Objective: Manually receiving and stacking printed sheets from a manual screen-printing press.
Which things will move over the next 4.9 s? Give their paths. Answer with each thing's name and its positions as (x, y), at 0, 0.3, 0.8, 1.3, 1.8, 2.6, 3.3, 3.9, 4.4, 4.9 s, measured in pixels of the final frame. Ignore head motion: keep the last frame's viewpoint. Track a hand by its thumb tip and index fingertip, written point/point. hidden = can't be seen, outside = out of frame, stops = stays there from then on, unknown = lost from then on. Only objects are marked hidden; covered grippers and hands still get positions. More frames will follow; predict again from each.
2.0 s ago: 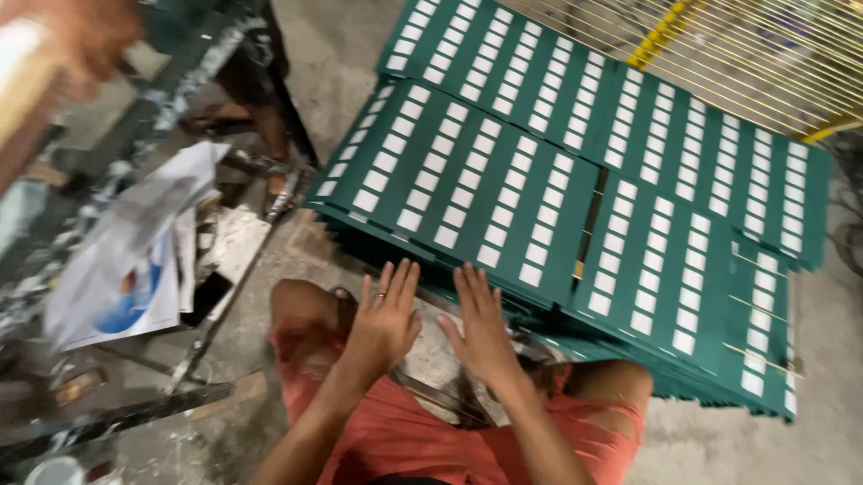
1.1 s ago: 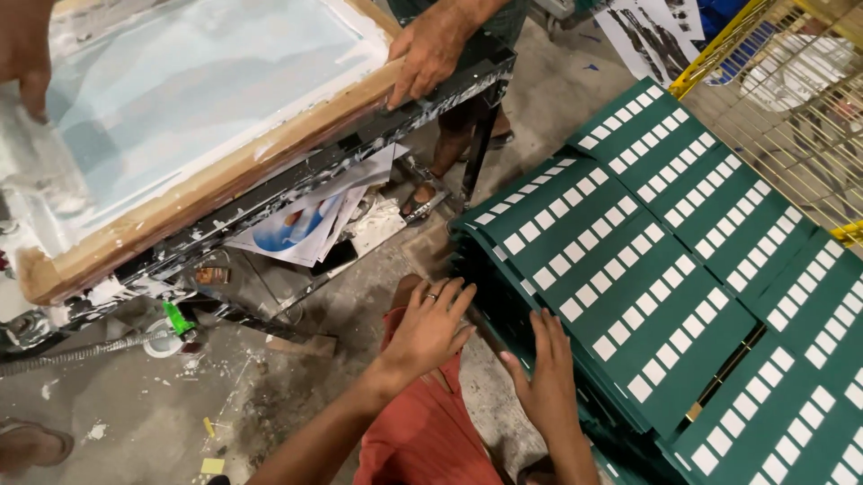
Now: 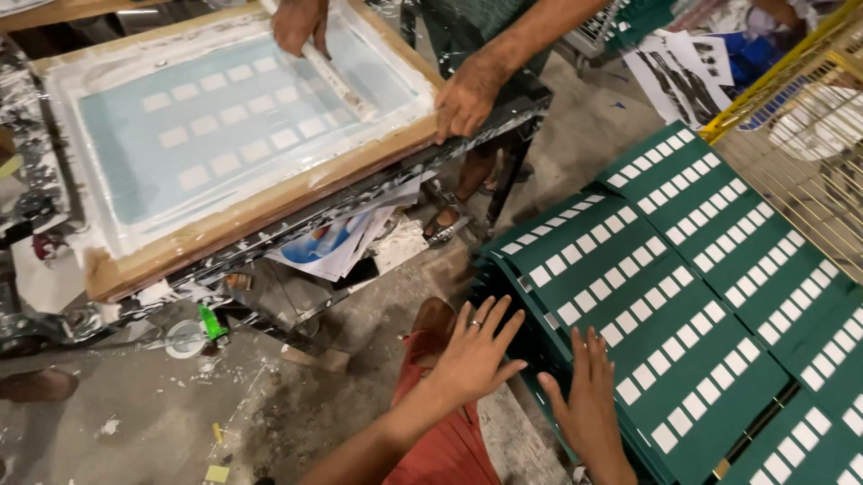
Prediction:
green sheet with white squares: hidden hidden hidden (350, 155) (274, 114) (413, 139) (654, 473) (660, 391) outside outside
left hand: (523, 365)/(518, 311) (516, 362)/(512, 310) (499, 386)/(522, 345) (530, 424)/(545, 423) (536, 422)/(550, 420) (496, 359)/(515, 356) (585, 382)/(601, 372) (588, 335)/(599, 317) (490, 405)/(485, 397) (487, 426)/(481, 417)
right hand: (540, 372)/(576, 332) (539, 358)/(574, 316) (485, 225)/(505, 197) (401, 135)/(417, 119) (369, 120)/(395, 117) (548, 167)/(561, 164) outside outside outside outside

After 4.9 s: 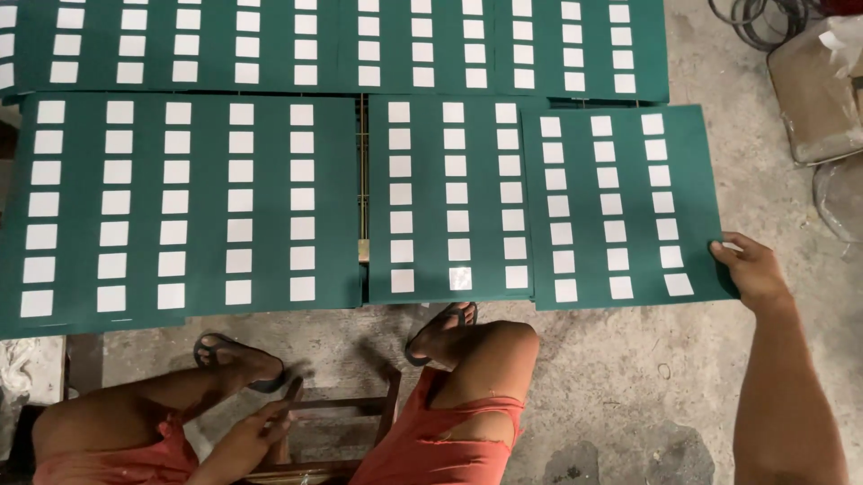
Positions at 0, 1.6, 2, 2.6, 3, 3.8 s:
green sheet with white squares: (618, 205) (593, 208) stops
yellow wire rack shelf: hidden outside (354, 113) (371, 120) stops
right hand: (712, 245)/(708, 239) outside (476, 206)/(469, 209) (224, 362)/(212, 320) outside outside

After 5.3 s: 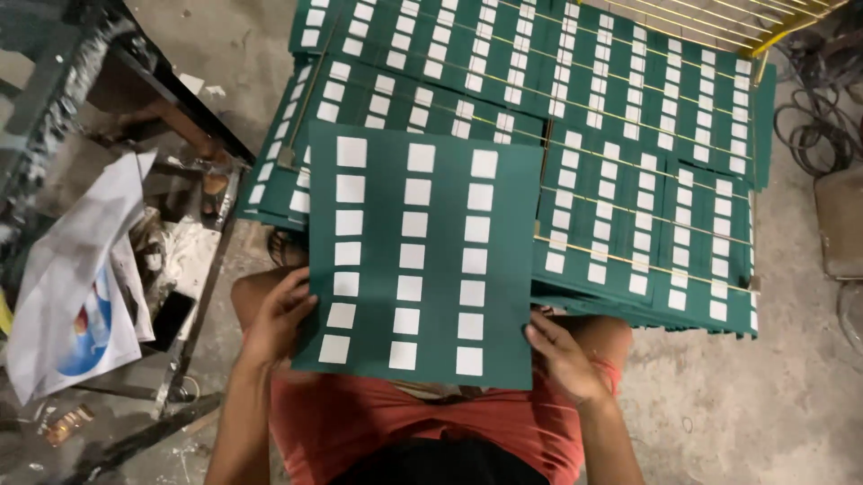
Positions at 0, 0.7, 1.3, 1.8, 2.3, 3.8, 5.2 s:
green sheet with white squares: (418, 253) (396, 54) (377, 26) (378, 23) (358, 0) stops
left hand: (316, 298)/(323, 270) (282, 275)/(264, 272) (285, 273)/(262, 278) (281, 269)/(263, 273) (272, 271)/(256, 271) (297, 341)/(249, 303) (288, 346)/(271, 331)
right hand: (530, 326)/(514, 312) (465, 113)/(472, 107) (445, 86)/(452, 91) (445, 79)/(450, 87) (395, 207)/(404, 189) (256, 291)/(249, 237) outside

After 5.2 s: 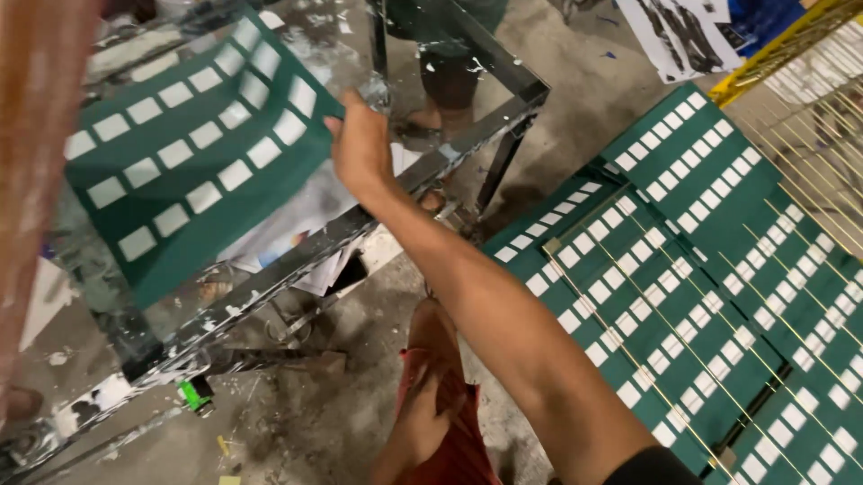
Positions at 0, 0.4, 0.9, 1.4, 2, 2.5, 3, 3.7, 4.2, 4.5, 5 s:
green sheet with white squares: (196, 155) (489, 248) (695, 438) (691, 392) (821, 268) (772, 244) (785, 240) (802, 251) stops
left hand: (461, 395)/(447, 365) (409, 348)/(427, 329) (558, 375)/(574, 365) (574, 336)/(578, 325) (473, 334)/(470, 329) (470, 328)/(462, 320) (464, 332)/(463, 320) (468, 323)/(462, 322) (476, 349)/(472, 336) (481, 360)/(475, 345) (489, 360)/(482, 344)
right hand: (334, 121)/(343, 113) (694, 273)/(695, 252) outside outside (846, 382)/(855, 374) (804, 332)/(813, 330) (822, 328)/(838, 334) (571, 438)/(576, 425) (574, 443)/(583, 419) (634, 413)/(671, 398) (651, 440)/(699, 437)

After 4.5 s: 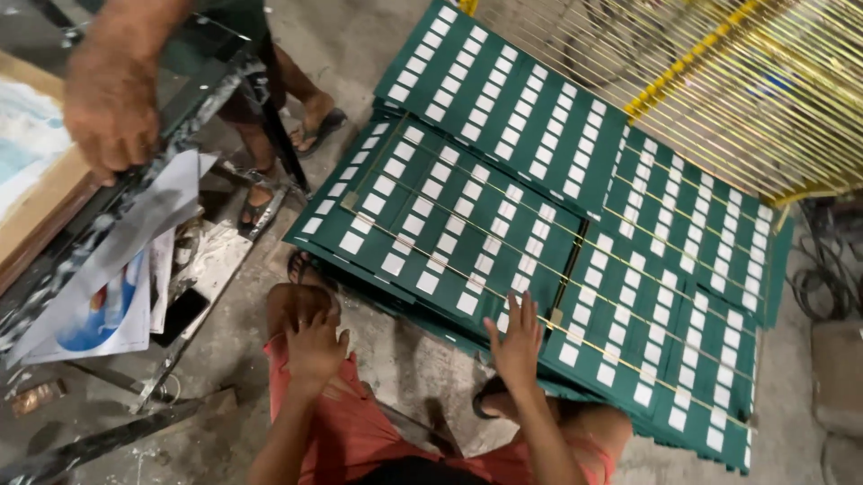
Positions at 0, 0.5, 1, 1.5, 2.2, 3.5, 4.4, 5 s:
green sheet with white squares: hidden hidden hidden (0, 249) outside (568, 269) (661, 202) (669, 190)
left hand: (346, 332)/(337, 321) (350, 329)/(341, 317) (360, 334)/(345, 316) (365, 324)/(358, 313) (308, 304)/(315, 295) (396, 303)/(409, 271) (348, 304)/(302, 291) (358, 308)/(312, 294)
right hand: (485, 320)/(511, 293) (516, 334)/(552, 314) (397, 281)/(405, 255) (107, 160)/(118, 139) (246, 135)/(246, 103) (621, 368)/(619, 359) (715, 269)/(724, 264) (713, 259)/(714, 254)

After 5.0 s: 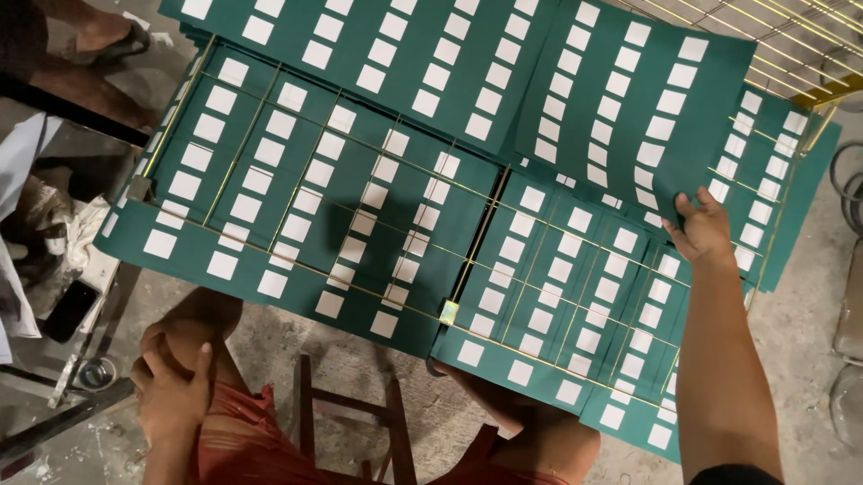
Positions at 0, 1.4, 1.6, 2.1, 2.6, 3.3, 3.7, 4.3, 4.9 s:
green sheet with white squares: (623, 108) (570, 115) stops
green sheet with white squares: hidden hidden hidden hidden outside outside outside (380, 471) (443, 325)
left hand: (209, 348)/(151, 341) (190, 334)/(143, 317) (186, 337)/(137, 316) (158, 353)/(123, 339) (188, 338)/(161, 327) (184, 340)/(148, 329) (135, 353)/(137, 332) (239, 424)/(266, 379) (305, 349)/(312, 308)
right hand: (681, 195)/(684, 186) (414, 341)/(435, 302) (404, 346)/(432, 314) (178, 409)/(163, 370) outside outside outside (591, 421)/(586, 396) (600, 416)/(591, 359)

